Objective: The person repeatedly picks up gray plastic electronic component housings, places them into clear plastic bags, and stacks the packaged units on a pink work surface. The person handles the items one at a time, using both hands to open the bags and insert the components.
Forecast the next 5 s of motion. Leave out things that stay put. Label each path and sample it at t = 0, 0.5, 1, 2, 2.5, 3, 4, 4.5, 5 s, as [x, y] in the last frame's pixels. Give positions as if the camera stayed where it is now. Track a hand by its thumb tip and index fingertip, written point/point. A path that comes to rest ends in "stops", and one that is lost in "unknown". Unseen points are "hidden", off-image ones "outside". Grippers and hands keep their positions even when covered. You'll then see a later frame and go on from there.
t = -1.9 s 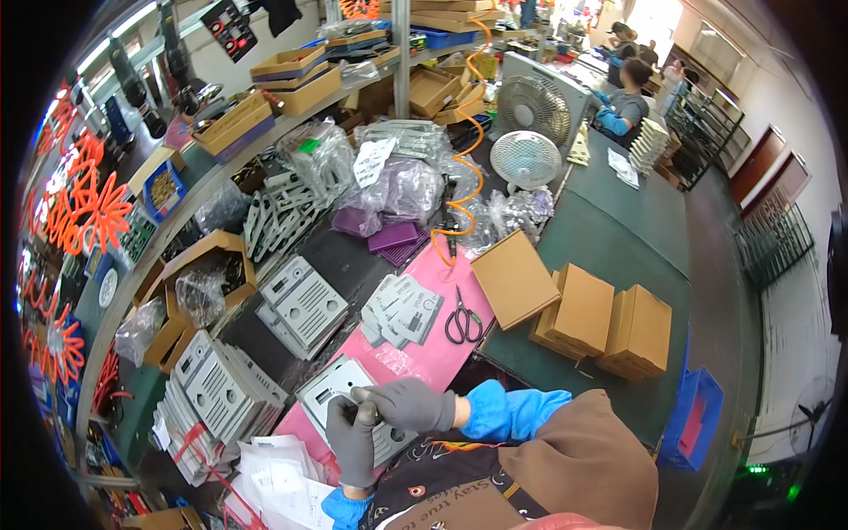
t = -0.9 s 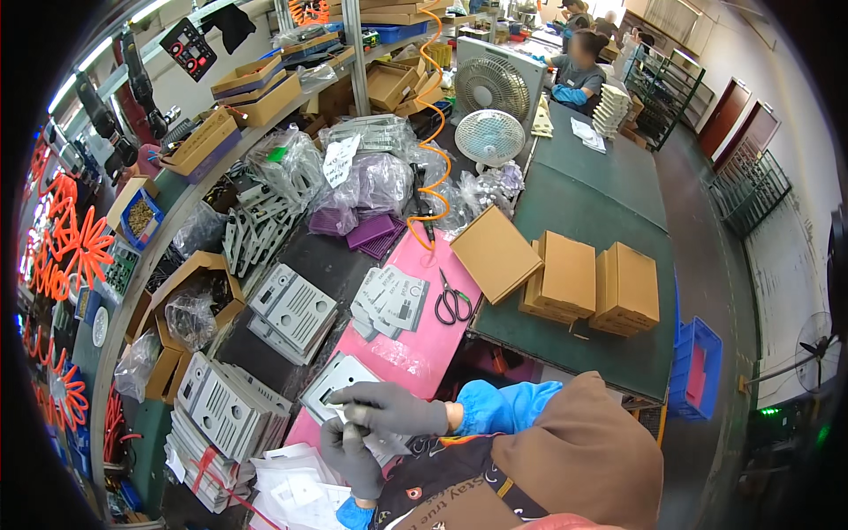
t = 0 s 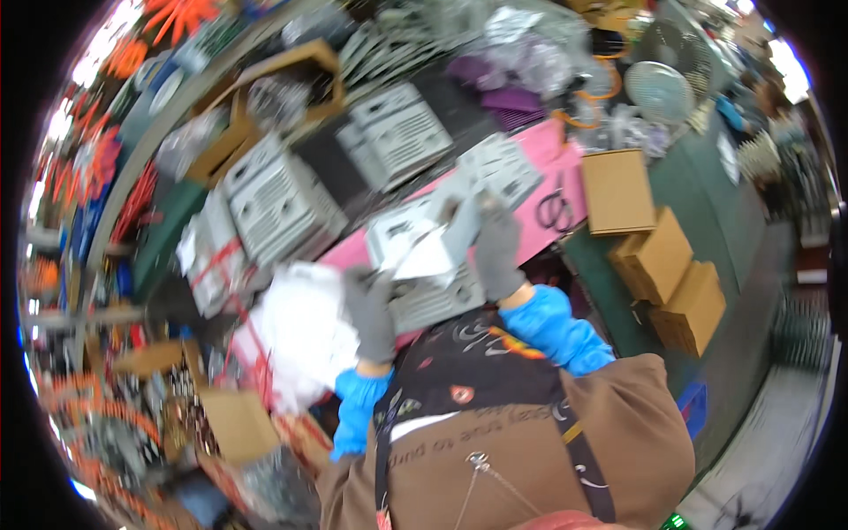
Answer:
printed gray label sticker: [460, 228] [447, 265] [459, 272] [476, 278] [517, 264] [424, 283] [443, 257] [425, 240] [419, 234]
white sticker backing paper: [421, 257] [435, 240] [430, 228] [442, 231] [298, 312] stops
left hand: [386, 275]/[379, 271] [416, 232]/[408, 224] [441, 246]/[404, 217] [428, 237]/[426, 224] [289, 341]/[269, 344] [411, 276]/[405, 286] [395, 285]/[399, 287] [390, 266]/[391, 270] [387, 253]/[389, 262]
right hand: [485, 197]/[470, 197] [442, 221]/[450, 222] [451, 223]/[459, 224] [459, 231]/[463, 229] [518, 217]/[519, 219] [441, 291]/[435, 284] [498, 245]/[484, 257] [467, 229]/[468, 231] [454, 220]/[463, 223]

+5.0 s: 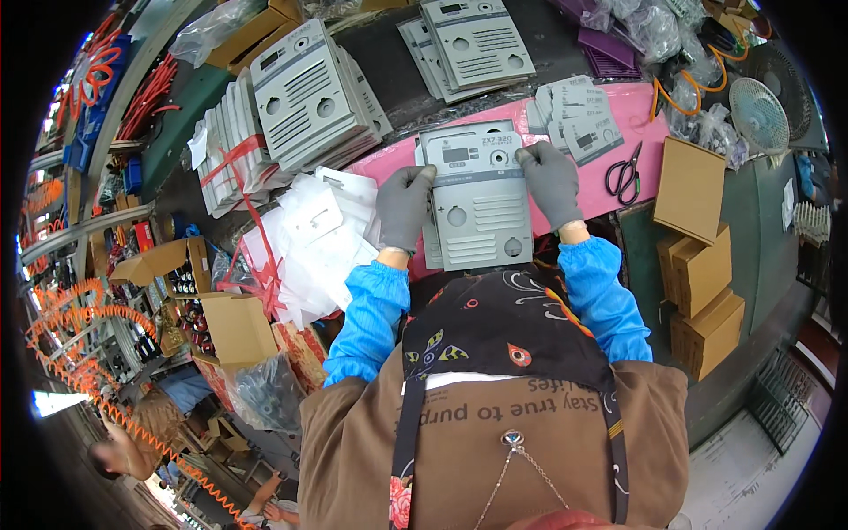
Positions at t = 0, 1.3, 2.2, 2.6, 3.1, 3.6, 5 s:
gray vented panel: [480, 199] [480, 199] [480, 199] [480, 199] [480, 199] [487, 197] [485, 36]
printed gray label sticker: [474, 158] [472, 158] [472, 158] [472, 159] [472, 159] [482, 155] [472, 4]
left hand: [433, 171]/[431, 180] [432, 176]/[429, 182] [432, 176]/[428, 182] [432, 175]/[427, 180] [440, 172]/[421, 175] [447, 177]/[431, 174] [520, 373]/[461, 368]
right hand: [519, 155]/[526, 160] [520, 154]/[525, 159] [520, 155]/[525, 160] [520, 153]/[525, 159] [511, 154]/[524, 152] [517, 175]/[529, 175] [503, 15]/[504, 17]

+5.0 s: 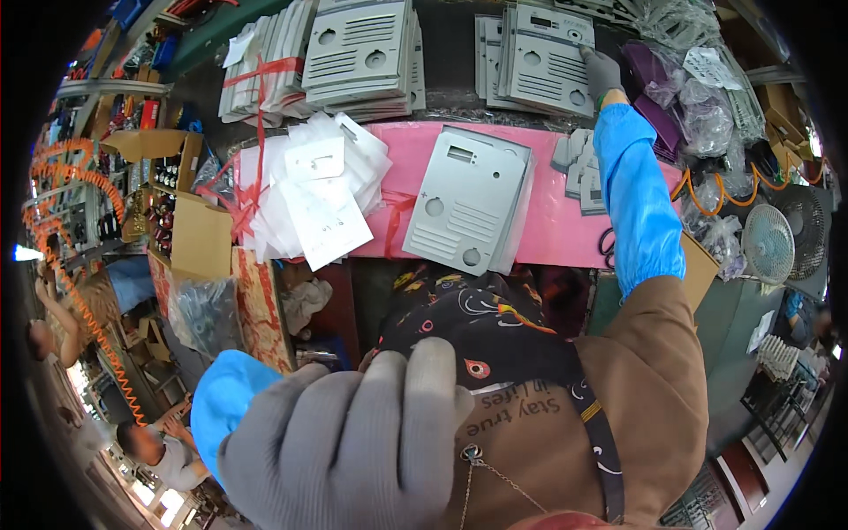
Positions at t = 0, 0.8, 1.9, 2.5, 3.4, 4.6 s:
printed gray label sticker: hidden [604, 192] [508, 233] [512, 235] [514, 182] [546, 251]
white sticker backing paper: hidden hidden hidden [477, 206] [484, 187] [378, 155]
left hand: [470, 380]/[417, 355] [530, 402]/[517, 369] [521, 233]/[509, 226] [504, 230]/[516, 223] [460, 210]/[462, 213] [361, 155]/[355, 150]
right hand: [577, 49]/[577, 52] [604, 211]/[592, 181] [511, 254]/[536, 215] [514, 255]/[535, 205] [542, 183]/[538, 179] [574, 219]/[573, 213]

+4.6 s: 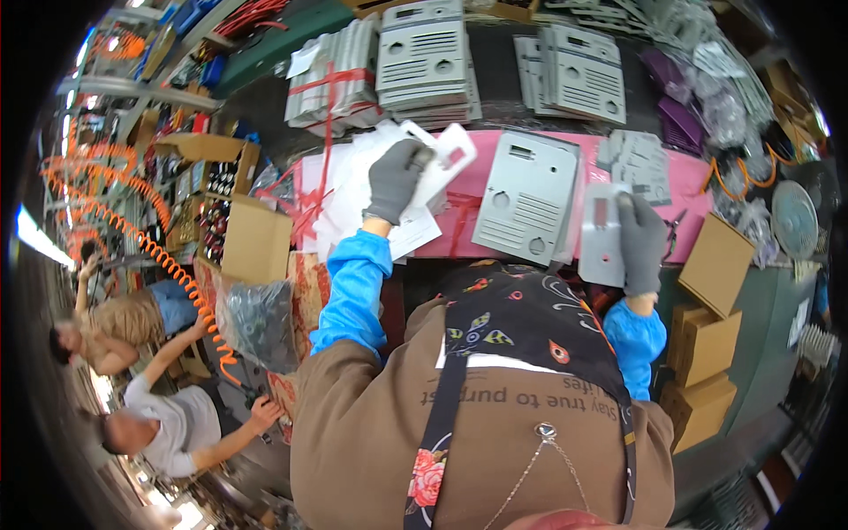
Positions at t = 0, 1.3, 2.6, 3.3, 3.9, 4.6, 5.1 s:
printed gray label sticker: [584, 45] [584, 45] hidden hidden hidden [524, 158] [518, 150]
printed gray label sticker: [604, 233] [532, 197] [531, 175] [532, 176] [532, 176] hidden hidden
white sticker backing paper: [440, 162] [411, 162] [411, 162] [411, 162] [411, 162] hidden hidden
left hand: [431, 154]/[424, 151] [495, 182]/[499, 189] [495, 160]/[493, 168] [495, 161]/[493, 169] [494, 162]/[491, 169] [491, 158]/[478, 160] [493, 161]/[490, 159]
right hand: [625, 198]/[623, 197] [578, 213]/[567, 218] [566, 188]/[569, 196] [567, 190]/[570, 198] [567, 188]/[570, 196] [558, 185]/[560, 183] [556, 191]/[555, 192]

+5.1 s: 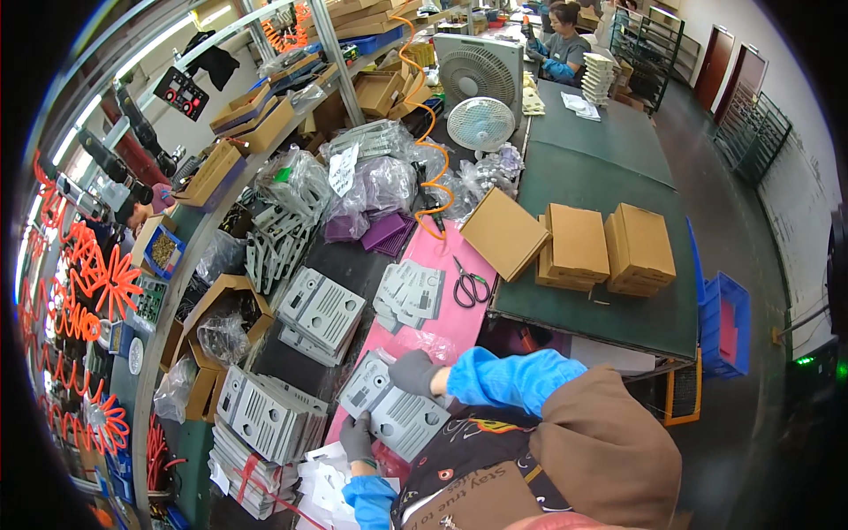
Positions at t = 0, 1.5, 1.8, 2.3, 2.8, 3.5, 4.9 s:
gray vented panel: [394, 405] [322, 309] stops
gray vented panel: hidden [381, 383] [390, 402] [396, 402] [389, 408] stops
printed gray label sticker: hidden hidden [420, 293] [426, 297] [411, 354] [403, 413] [357, 405]
white sticker backing paper: hidden hidden hidden hidden hidden [404, 409] [357, 420]
translucent plastic sheet: hidden [305, 367] [325, 359] [322, 347] [320, 372] stops
left hand: [363, 412]/[363, 411] [357, 418]/[363, 402] [383, 421]/[372, 410] [389, 419]/[369, 420] [398, 401]/[379, 395] [402, 404]/[397, 405] [391, 426]/[380, 427]
right hand: [403, 376]/[404, 376] [396, 370]/[378, 345] [427, 319]/[414, 298] [440, 309]/[424, 305] [420, 344]/[402, 335] [411, 404]/[381, 394] [349, 390]/[352, 388]

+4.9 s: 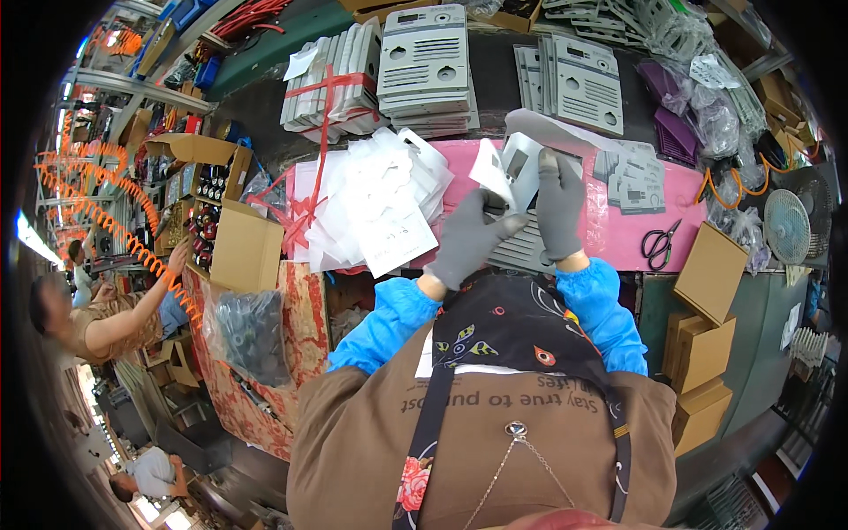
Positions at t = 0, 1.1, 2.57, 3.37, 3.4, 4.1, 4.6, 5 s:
printed gray label sticker: [525, 170] [574, 129] [545, 233] [540, 185] [539, 182] stops
white sticker backing paper: [492, 172] [389, 164] stops
translucent plastic sheet: [556, 132] [535, 102] [533, 119] stops
left hand: [512, 219]/[499, 204] [374, 172]/[358, 139] [538, 221]/[531, 230] [502, 180]/[499, 186] [503, 175]/[499, 182] [501, 166]/[495, 174] stops
right hand: [545, 156]/[538, 154] [557, 108]/[554, 126] [546, 258]/[553, 256] [584, 207]/[579, 213] [582, 201]/[580, 206] [572, 196]/[576, 206] stops

